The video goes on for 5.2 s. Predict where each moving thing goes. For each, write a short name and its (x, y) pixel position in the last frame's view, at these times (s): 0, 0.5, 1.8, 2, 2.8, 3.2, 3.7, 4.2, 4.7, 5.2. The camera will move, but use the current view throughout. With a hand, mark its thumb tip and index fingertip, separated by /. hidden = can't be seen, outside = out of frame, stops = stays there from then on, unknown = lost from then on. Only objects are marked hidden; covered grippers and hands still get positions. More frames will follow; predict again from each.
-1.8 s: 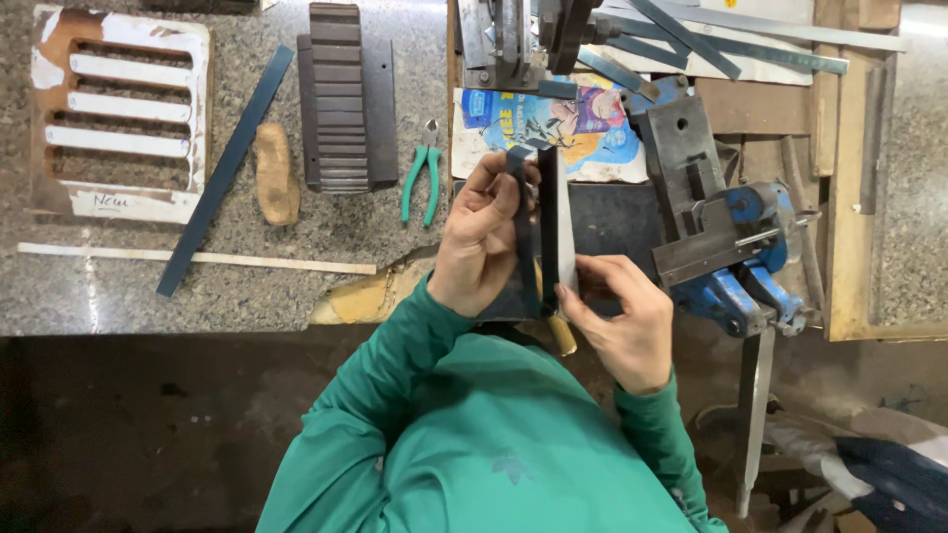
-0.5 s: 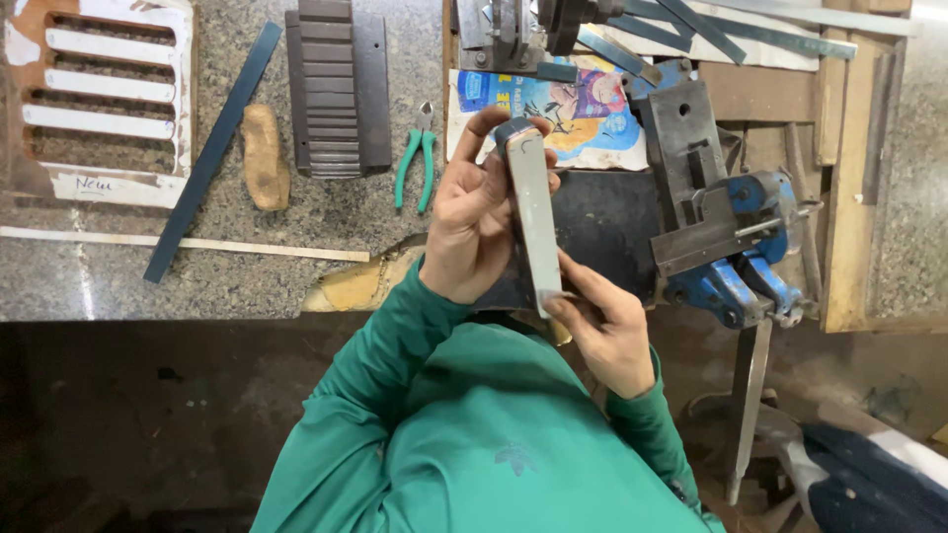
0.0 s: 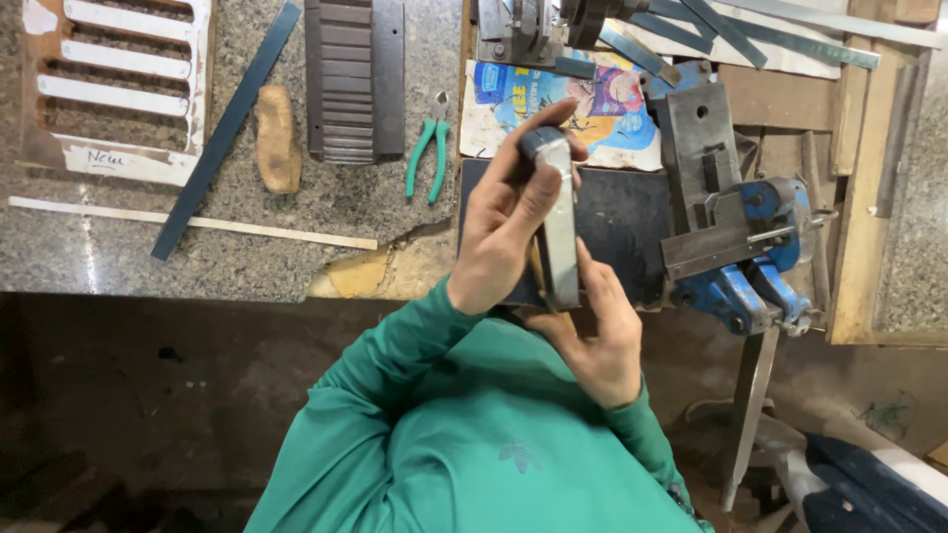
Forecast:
white-topped wooden block: (557, 222) (575, 252) (510, 286) (469, 279) (362, 223) (403, 246) (476, 268) (512, 263) (541, 268) (510, 287)
bent blue steel band: (544, 216) (562, 249) (492, 272) (453, 263) (363, 226) (404, 244) (470, 260) (516, 250) (537, 258) (503, 273)
left hand: (554, 174)/(567, 111) (531, 203)/(564, 172) (463, 288)/(468, 252) (421, 278)/(417, 239) (269, 188)/(278, 139) (310, 234)/(307, 166) (399, 258)/(371, 200) (419, 249)/(418, 221) (465, 296)/(459, 250) (409, 294)/(411, 262)
right hand: (547, 305)/(575, 243) (560, 293)/(610, 256) (517, 292)/(543, 256) (484, 291)/(506, 260) (442, 282)/(430, 239) (479, 299)/(463, 254) (572, 275)/(500, 279) (611, 265)/(578, 255) (636, 259)/(591, 260) (574, 320)/(579, 238)

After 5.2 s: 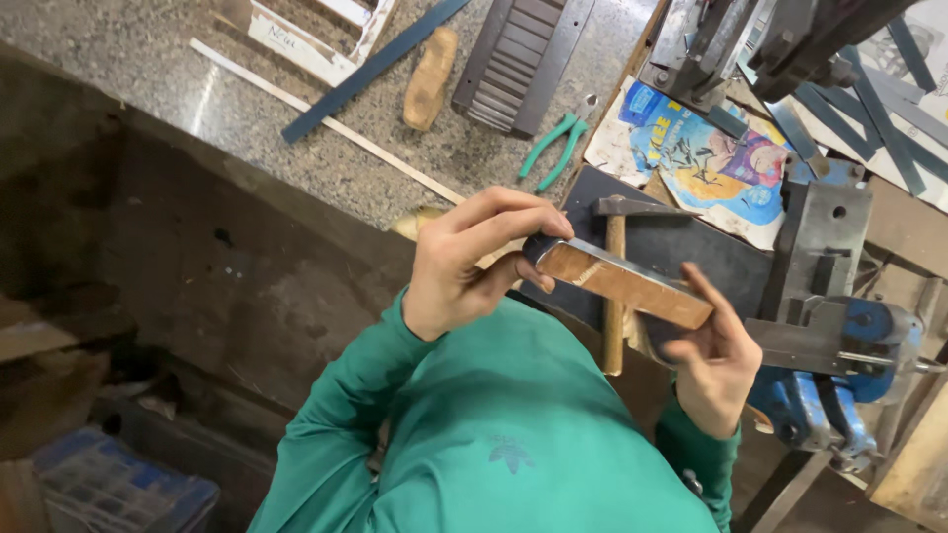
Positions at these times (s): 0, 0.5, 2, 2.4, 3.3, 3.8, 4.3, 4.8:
white-topped wooden block: (622, 286) (495, 185) (480, 161) (477, 155) (472, 161) (566, 197) (562, 207) (563, 229)
bent blue steel band: (621, 269) (493, 173) (479, 177) (476, 171) (465, 157) (599, 151) (570, 176) (573, 196)
wooden-handled hammer: (615, 255) (615, 255) (529, 135) (528, 133) (631, 271) stops
left hand: (529, 253)/(561, 219) (460, 173)/(457, 106) (488, 136)/(507, 142) (488, 135)/(507, 134) (465, 103)/(528, 129) (540, 197)/(504, 100) (544, 217)/(481, 111) (539, 235)/(475, 128)
right hand: (667, 343)/(692, 272) (520, 221)/(539, 187) (529, 175)/(526, 111) (530, 174)/(532, 104) (572, 268)/(591, 216) (547, 306)/(538, 270) (536, 290)/(598, 222) (530, 321)/(542, 240)

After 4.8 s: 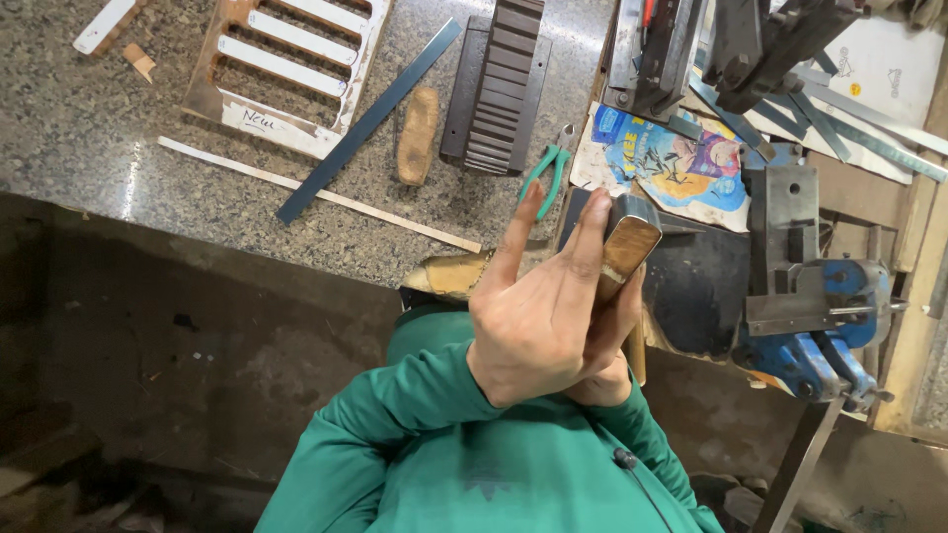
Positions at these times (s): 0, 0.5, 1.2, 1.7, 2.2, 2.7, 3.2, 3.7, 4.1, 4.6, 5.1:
white-topped wooden block: (624, 255) (597, 277) (599, 305) (598, 312) (600, 309) (559, 260) (459, 227) (354, 150) (324, 99) outside outside
bent blue steel band: (628, 225) (582, 272) (590, 307) (584, 312) (587, 308) (557, 261) (462, 219) (360, 148) (333, 108) outside outside
left hand: (641, 268)/(597, 190) (550, 272)/(598, 236) (528, 276)/(566, 256) (553, 313)/(585, 265) (544, 303)/(587, 255) (475, 233)/(476, 178) (382, 225)/(386, 201) (276, 142)/(289, 129) (263, 113)/(259, 77) (159, 41)/(168, 8) outside
right hand: (584, 339)/(570, 263) (616, 323)/(643, 287) (618, 339)/(668, 335) (601, 337)/(641, 312) (601, 333)/(644, 311) (609, 299)/(643, 272) (552, 235)/(542, 209) (473, 162)/(472, 148) (437, 125)/(437, 111) (383, 56)/(387, 30) (421, 30)/(427, 6)

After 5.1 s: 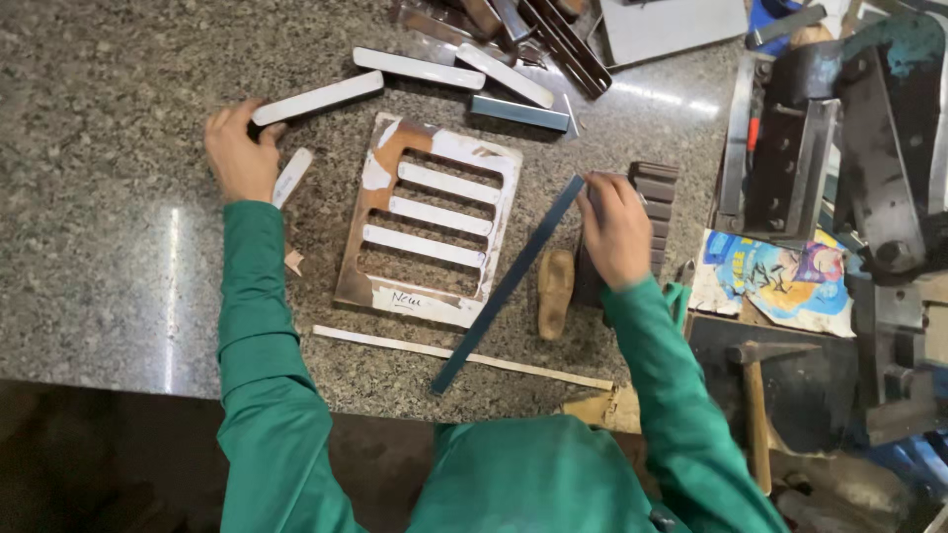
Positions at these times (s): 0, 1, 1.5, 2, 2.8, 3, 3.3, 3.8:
bent blue steel band: (318, 107) (337, 102) stops
white-topped wooden block: (290, 178) (283, 210) (587, 372) (707, 378) (697, 374) (692, 369) (695, 375) (695, 367)
long blue steel strip: (508, 284) (508, 284) (508, 284) (508, 284) (495, 274) (490, 278) (571, 315) (632, 421)
left hand: (280, 129)/(259, 102) (269, 256)/(235, 223) (521, 358)/(553, 333) (637, 378)/(640, 364) (557, 209)/(547, 189) (555, 197)/(549, 183) (627, 250)/(623, 235) (723, 415)/(727, 399)
right hand: (583, 201)/(591, 180) (584, 255)/(596, 242) (614, 396)/(636, 363) (710, 401)/(726, 388) (706, 406)/(720, 393) (699, 402)/(715, 391) (698, 402)/(712, 391) (737, 397)/(734, 382)

